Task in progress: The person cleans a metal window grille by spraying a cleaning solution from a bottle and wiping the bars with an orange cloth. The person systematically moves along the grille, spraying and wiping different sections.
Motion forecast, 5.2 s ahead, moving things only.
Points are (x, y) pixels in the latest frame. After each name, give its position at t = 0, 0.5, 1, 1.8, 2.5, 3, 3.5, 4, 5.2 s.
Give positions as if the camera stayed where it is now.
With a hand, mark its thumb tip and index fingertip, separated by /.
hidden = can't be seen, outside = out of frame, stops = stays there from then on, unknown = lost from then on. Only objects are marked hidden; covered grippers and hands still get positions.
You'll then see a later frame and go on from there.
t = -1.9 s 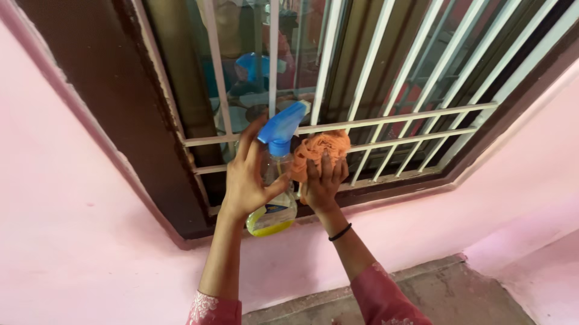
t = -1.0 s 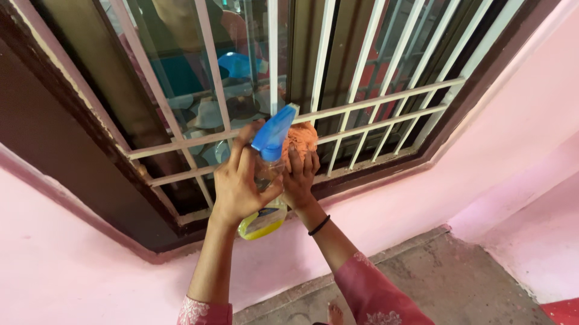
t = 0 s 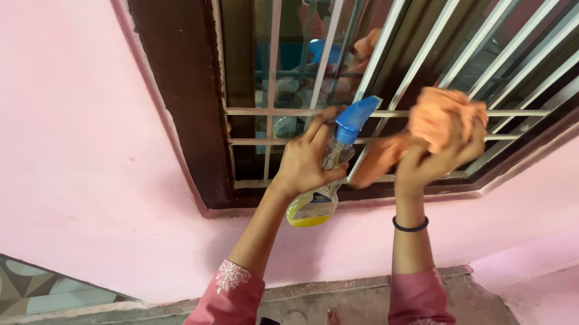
clear spray bottle with blue trigger: (331, 164) (329, 163) (340, 161) (370, 161) (373, 157) (380, 154) (406, 148) stops
orange cloth: (434, 125) (400, 137) (393, 140) (439, 133) (414, 128) (415, 135) (443, 116) (442, 135) (460, 133)
left hand: (343, 167)/(333, 131) (344, 165)/(333, 128) (348, 169)/(339, 132) (377, 174)/(371, 110) (383, 163)/(369, 112) (388, 164)/(374, 110) (416, 159)/(407, 100) (413, 159)/(402, 112) (415, 158)/(407, 110)
right hand: (421, 136)/(446, 113) (373, 139)/(397, 131) (367, 145)/(385, 139) (448, 140)/(466, 123) (390, 136)/(402, 125) (402, 144)/(415, 130) (414, 123)/(445, 107) (431, 138)/(455, 126) (457, 141)/(468, 123)

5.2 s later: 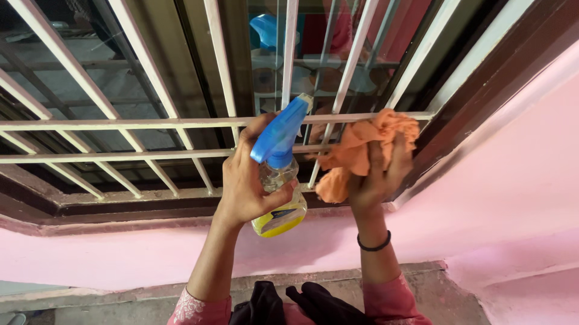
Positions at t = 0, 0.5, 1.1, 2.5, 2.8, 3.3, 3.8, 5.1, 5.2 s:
clear spray bottle with blue trigger: (279, 174) (281, 176) (282, 174) (284, 175) (284, 171) (285, 173) (284, 175) (232, 198) (221, 199)
orange cloth: (366, 149) (366, 117) (390, 128) (415, 129) (396, 113) (396, 153) (369, 140) (297, 156) (286, 155)
left hand: (293, 182)/(275, 127) (295, 185)/(274, 127) (294, 188)/(278, 130) (294, 188)/(285, 128) (294, 186)/(276, 120) (293, 187)/(281, 129) (296, 189)/(281, 129) (244, 213)/(234, 159) (233, 212)/(221, 162)
right hand: (365, 157)/(375, 138) (327, 134)/(365, 108) (353, 127)/(390, 116) (373, 131)/(418, 122) (357, 128)/(387, 106) (361, 158)/(391, 142) (325, 150)/(350, 132) (254, 163)/(259, 145) (245, 172)/(249, 153)

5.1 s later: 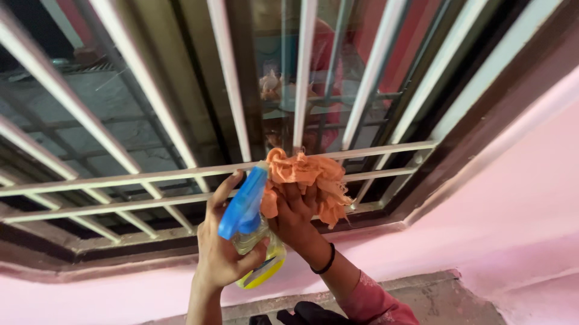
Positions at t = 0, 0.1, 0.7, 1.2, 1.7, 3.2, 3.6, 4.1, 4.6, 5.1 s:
clear spray bottle with blue trigger: (251, 230) (240, 232) (214, 237) (203, 236) (173, 244) (118, 223) (129, 225) (142, 229) (137, 225) (192, 241)
orange cloth: (308, 181) (297, 181) (294, 173) (284, 177) (266, 179) (226, 163) (218, 176) (220, 182) (251, 180) (270, 186)
left hand: (263, 243)/(249, 193) (253, 243)/(237, 196) (231, 245)/(209, 205) (220, 244)/(194, 201) (191, 249)/(162, 206) (133, 228)/(114, 196) (141, 233)/(122, 195) (150, 233)/(132, 192) (149, 231)/(131, 198) (203, 251)/(193, 214)
right hand: (267, 192)/(271, 174) (259, 202)/(261, 183) (259, 195)/(266, 174) (245, 192)/(256, 177) (237, 197)/(238, 178) (202, 184)/(191, 167) (189, 197)/(178, 182) (184, 199)/(166, 188) (235, 195)/(227, 186) (237, 198)/(238, 182)

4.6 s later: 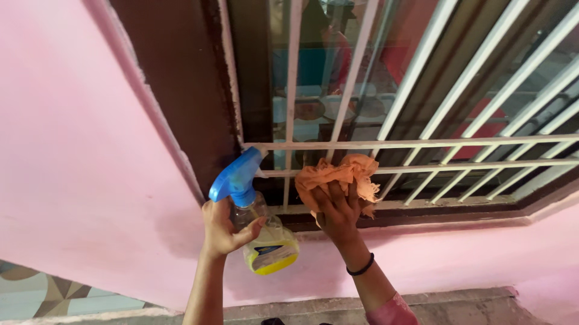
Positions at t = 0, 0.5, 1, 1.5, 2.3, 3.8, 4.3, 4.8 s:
clear spray bottle with blue trigger: (252, 212) (300, 231) (340, 228) (341, 231) (363, 234) (445, 226) (460, 225) (469, 234)
orange cloth: (337, 181) (358, 186) (368, 179) (371, 182) (388, 187) (468, 178) (488, 176) (490, 181)
left hand: (261, 218)/(247, 188) (308, 241)/(301, 206) (347, 240)/(338, 202) (349, 241)/(338, 197) (370, 248)/(363, 204) (452, 240)/(445, 201) (468, 239)/(467, 198) (478, 248)/(474, 208)
right hand: (320, 194)/(315, 185) (325, 196)/(328, 181) (346, 201)/(345, 195) (342, 207)/(346, 197) (365, 206)/(373, 197) (441, 196)/(457, 183) (459, 193)/(481, 180) (470, 189)/(500, 179)

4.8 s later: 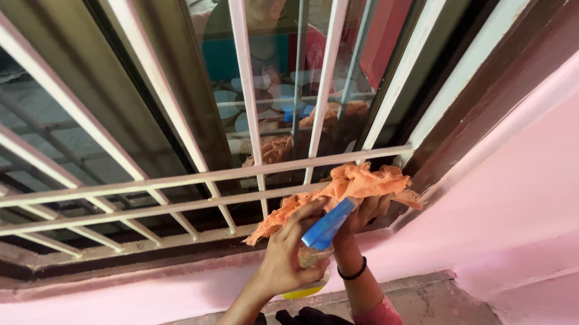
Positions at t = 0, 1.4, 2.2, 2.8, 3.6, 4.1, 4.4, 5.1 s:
clear spray bottle with blue trigger: (316, 250) (293, 263) (274, 249) (271, 253) (270, 248) (263, 254) (264, 255) (260, 246)
orange cloth: (348, 190) (336, 197) (326, 211) (316, 208) (318, 216) (301, 209) (291, 204) (284, 210)
left hand: (324, 264)/(321, 222) (304, 271)/(295, 228) (284, 258)/(277, 226) (282, 261)/(273, 225) (282, 254)/(274, 226) (257, 260)/(256, 217) (260, 265)/(253, 217) (270, 254)/(263, 218)
right hand: (331, 199)/(356, 187) (312, 204)/(336, 188) (308, 222)/(323, 203) (290, 226)/(302, 206) (298, 244)/(305, 224) (282, 221)/(287, 204) (267, 227)/(273, 208) (271, 224)/(277, 204)

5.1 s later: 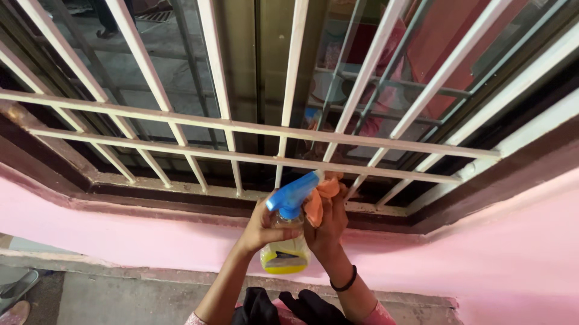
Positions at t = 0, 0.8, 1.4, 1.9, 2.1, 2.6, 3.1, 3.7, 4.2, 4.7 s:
clear spray bottle with blue trigger: (288, 225) (251, 226) (222, 227) (213, 227) (211, 231) (209, 232) (204, 233) (201, 230) (198, 232) (189, 234)
orange cloth: (322, 197) (303, 229) (274, 175) (263, 185) (260, 186) (261, 184) (264, 189) (266, 218) (268, 194) (263, 205)
left hand: (296, 235)/(297, 199) (263, 235)/(260, 208) (232, 234)/(227, 204) (217, 240)/(211, 193) (218, 247)/(217, 193) (224, 242)/(222, 204) (217, 243)/(217, 205) (209, 242)/(211, 206) (208, 243)/(211, 216) (200, 241)/(207, 213)
right hand: (305, 206)/(317, 189) (292, 236)/(314, 211) (244, 187)/(258, 173) (245, 191)/(252, 178) (239, 196)/(244, 179) (240, 195)/(246, 176) (236, 205)/(248, 183) (257, 233)/(267, 212) (240, 201)/(250, 183) (237, 210)/(258, 194)

